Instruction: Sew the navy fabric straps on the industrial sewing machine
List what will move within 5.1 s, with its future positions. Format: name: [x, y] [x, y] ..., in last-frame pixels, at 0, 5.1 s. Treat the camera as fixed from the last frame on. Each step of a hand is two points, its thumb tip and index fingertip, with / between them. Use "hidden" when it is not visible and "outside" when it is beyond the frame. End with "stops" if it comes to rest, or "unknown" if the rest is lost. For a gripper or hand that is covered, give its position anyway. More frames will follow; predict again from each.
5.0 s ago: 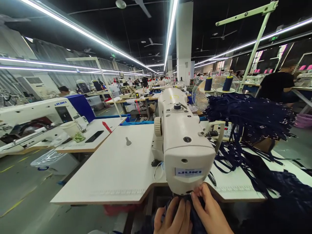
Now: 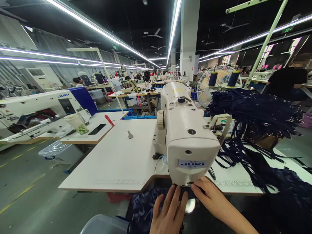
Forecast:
navy fabric garment: [163, 205] [193, 225]
right hand: [191, 184]/[185, 186] [204, 209]/[198, 210]

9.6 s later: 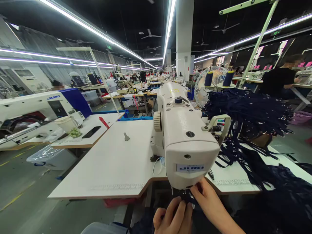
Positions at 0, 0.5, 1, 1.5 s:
navy fabric garment: [188, 209] [181, 205] [181, 203] [176, 205]
left hand: [186, 212]/[191, 204] [193, 211]/[188, 194] [194, 209]/[187, 193] [194, 209]/[186, 192]
right hand: [189, 181]/[187, 179] [188, 178]/[182, 175] [188, 175]/[181, 171] [186, 176]/[180, 172]

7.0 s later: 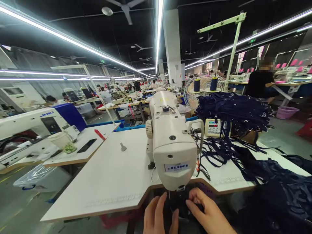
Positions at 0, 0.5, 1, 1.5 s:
right hand: [187, 200]/[191, 204] [193, 203]/[188, 196] [185, 189]/[178, 186] [185, 189]/[185, 198]

